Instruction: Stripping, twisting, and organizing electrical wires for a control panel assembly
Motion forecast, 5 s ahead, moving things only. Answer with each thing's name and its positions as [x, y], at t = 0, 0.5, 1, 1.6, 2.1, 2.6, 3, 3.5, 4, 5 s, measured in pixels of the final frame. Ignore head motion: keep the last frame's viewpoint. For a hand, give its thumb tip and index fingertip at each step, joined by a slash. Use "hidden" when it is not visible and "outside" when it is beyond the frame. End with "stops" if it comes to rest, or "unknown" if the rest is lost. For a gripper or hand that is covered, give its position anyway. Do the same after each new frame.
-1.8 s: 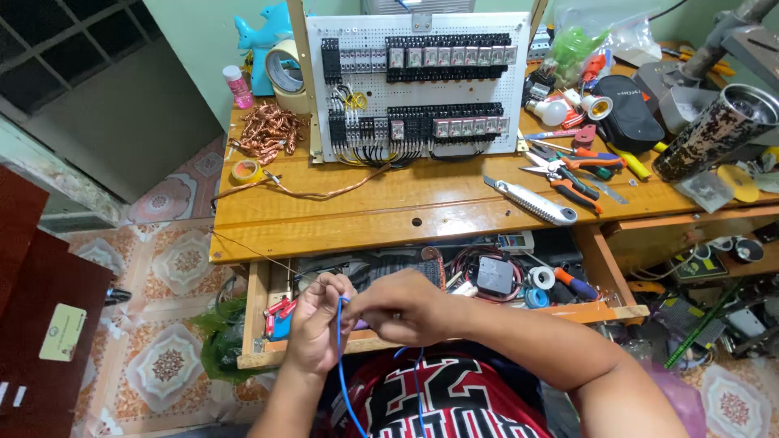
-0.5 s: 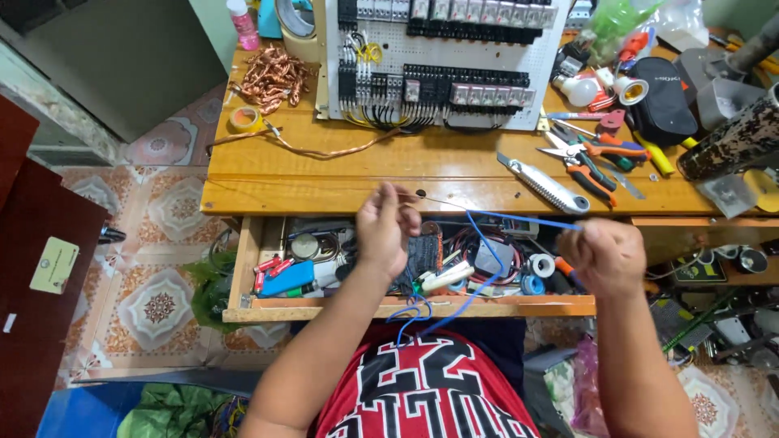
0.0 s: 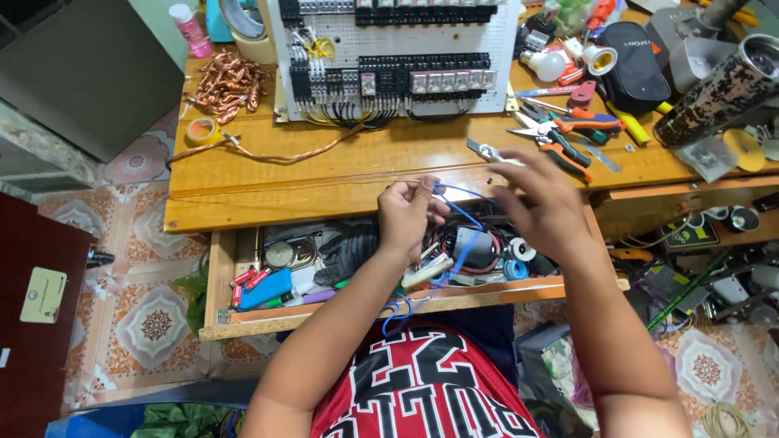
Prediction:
blue insulated copper wire: [460, 207] [455, 210] [461, 200] [462, 205] [446, 188] [481, 218] [488, 271] [492, 275] [496, 276] [501, 269]
left hand: [430, 175]/[435, 181] [428, 180]/[434, 187] [412, 170]/[423, 177] [433, 166]/[431, 168] [429, 166]/[429, 169] [432, 173]/[429, 179] [427, 174]/[427, 181] [428, 168]/[427, 176] [424, 165]/[423, 174] [442, 181]/[441, 180]
right hand: [491, 189]/[488, 167] [438, 185]/[447, 189] [531, 223]/[532, 220] [541, 227]/[531, 221] [452, 195]/[458, 189] [441, 186]/[449, 187] [435, 187]/[440, 200] [437, 188]/[443, 198] [448, 201]/[452, 212] [450, 194]/[445, 203]

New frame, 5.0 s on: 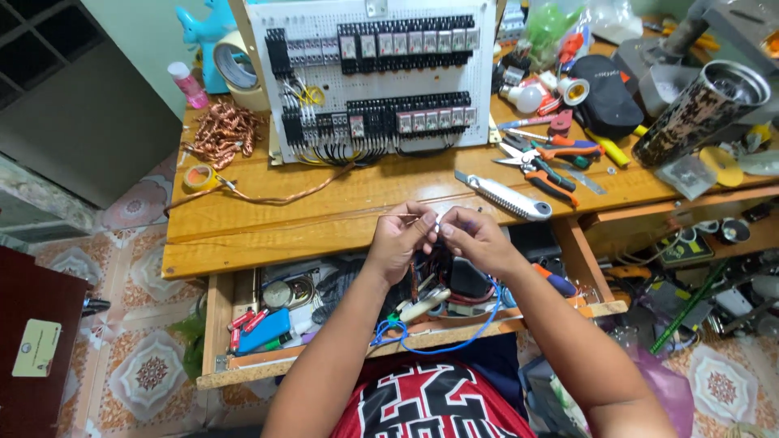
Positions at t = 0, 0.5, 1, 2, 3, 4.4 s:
blue insulated copper wire: [498, 299] [492, 306] [485, 308] [447, 330] [472, 269] [519, 295]
left hand: [433, 215]/[432, 214] [417, 201]/[423, 210] [417, 204]/[422, 216] [458, 202]/[457, 213] [406, 194]/[417, 201] [442, 368]/[436, 331]
right hand: [441, 228]/[438, 236] [423, 225]/[422, 210] [425, 228]/[418, 212] [168, 258]/[161, 251] [391, 222]/[375, 188] [532, 291]/[509, 277]

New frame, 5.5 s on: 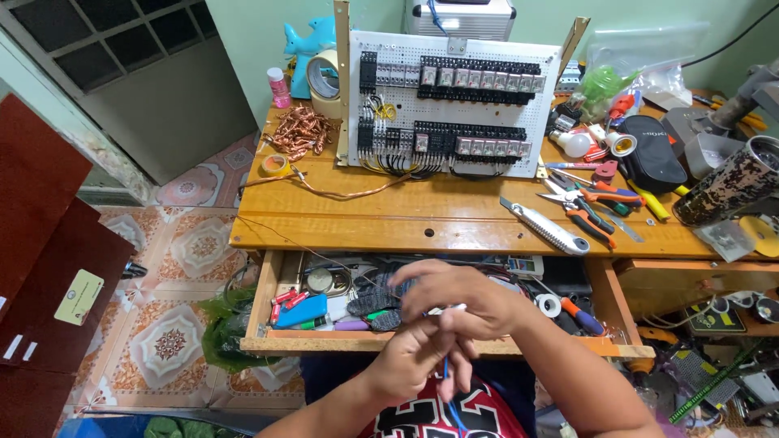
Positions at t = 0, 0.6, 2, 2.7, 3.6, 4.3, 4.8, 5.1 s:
blue insulated copper wire: [446, 359] [483, 355] [517, 295] [448, 214] [418, 189] [385, 236] [369, 239] [371, 243]
left hand: [449, 332]/[472, 354] [439, 337]/[456, 326] [434, 317]/[430, 319] [453, 215]/[454, 215] [368, 176]/[367, 183] [463, 217]/[460, 208] [447, 216]/[451, 217] [438, 209]/[439, 216]
right hand: [448, 324]/[409, 320] [567, 376]/[551, 400] [613, 280]/[620, 280] [445, 221]/[460, 224] [497, 203]/[504, 220] [469, 209]/[479, 223] [489, 200]/[489, 206] [485, 209]/[490, 229]

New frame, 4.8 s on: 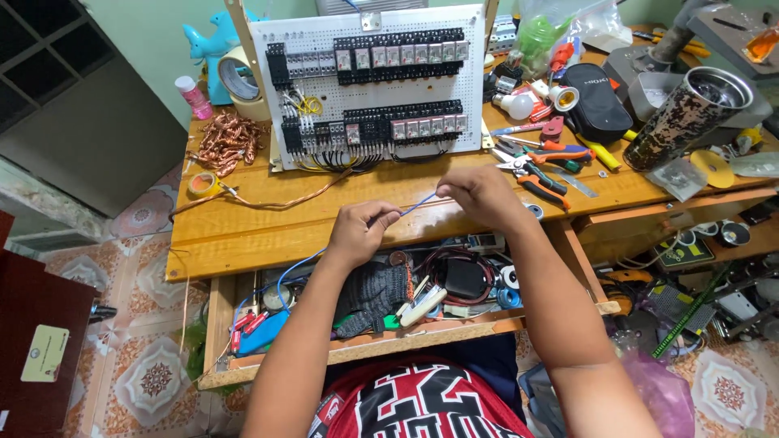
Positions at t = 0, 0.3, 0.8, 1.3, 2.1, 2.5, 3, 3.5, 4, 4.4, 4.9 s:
blue insulated copper wire: [319, 253] [323, 256] [320, 256] [320, 262] [304, 269] [306, 266] [360, 163] [375, 153] [324, 228] [329, 226] [338, 247]
orange-handled wire cutters: [527, 175] [527, 175] [527, 175] [527, 175] [546, 155] [508, 136] [454, 165] [436, 190] [427, 198] [429, 196] [436, 194]
left hand: [398, 213]/[402, 214] [390, 205]/[393, 212] [400, 214]/[401, 232] [375, 195]/[381, 202] [348, 183]/[353, 181] [342, 182]/[347, 178] [358, 171]/[365, 165] [372, 157]/[380, 153] [398, 167]/[404, 167] [411, 178]/[410, 179] [416, 176]/[417, 178]
right hand: [438, 189]/[439, 195] [435, 200]/[443, 219] [440, 173]/[449, 186] [491, 149]/[497, 143] [549, 158]/[550, 140] [526, 130]/[523, 129] [457, 170]/[451, 161] [428, 199]/[416, 172] [415, 214]/[409, 163] [414, 218]/[408, 173] [421, 214]/[418, 176]

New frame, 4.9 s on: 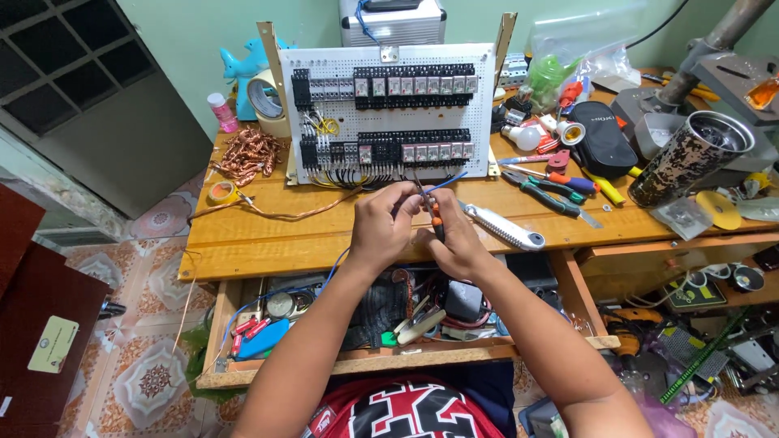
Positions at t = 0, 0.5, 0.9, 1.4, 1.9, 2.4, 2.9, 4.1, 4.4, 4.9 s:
blue insulated copper wire: [340, 258] [341, 261] [342, 270] [334, 275] [324, 281] [331, 276] [341, 281] [310, 260] stops
orange-handled wire cutters: [433, 213] [426, 219] [426, 223] [426, 224] [424, 224] [424, 229] [423, 227] [505, 196] [506, 206] [506, 206]
left hand: [418, 196]/[419, 198] [433, 220]/[400, 224] [427, 217]/[396, 233] [406, 207]/[407, 209] [403, 206]/[406, 214] [419, 216]/[397, 226] [415, 219]/[388, 241] [393, 221]/[389, 222] [398, 223]/[392, 232] [396, 227]/[386, 236]
right hand: [423, 232]/[421, 196] [421, 242]/[413, 199] [419, 245]/[409, 200] [422, 249]/[406, 208] [422, 242]/[413, 207] [417, 257]/[403, 211] [411, 255]/[405, 209] [503, 216]/[505, 182] [446, 209]/[443, 189] [394, 261]/[414, 267]

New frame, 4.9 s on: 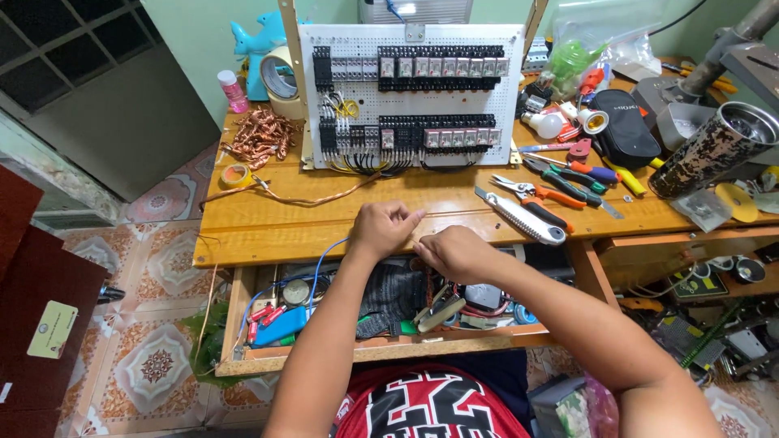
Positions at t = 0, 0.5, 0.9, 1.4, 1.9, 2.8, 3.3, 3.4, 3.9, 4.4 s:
blue insulated copper wire: [332, 246] [331, 245] [326, 248] [327, 257] [260, 295] [282, 210] [213, 244] [207, 245] [212, 205] [218, 208]
left hand: [420, 216]/[408, 225] [415, 214]/[405, 220] [412, 212]/[402, 219] [401, 198]/[393, 209] [381, 175]/[386, 178] [187, 211]/[177, 199] [192, 238]/[187, 233] [191, 239]/[186, 235] [196, 249]/[196, 247] [198, 232]/[201, 227]
right hand: [418, 251]/[437, 257] [419, 259]/[433, 279] [420, 265]/[433, 294] [441, 343]/[456, 355] [459, 209]/[454, 196] [299, 236]/[293, 243] [239, 272]/[218, 235] [217, 266]/[210, 239] [211, 220]/[209, 231] [211, 220]/[207, 226]

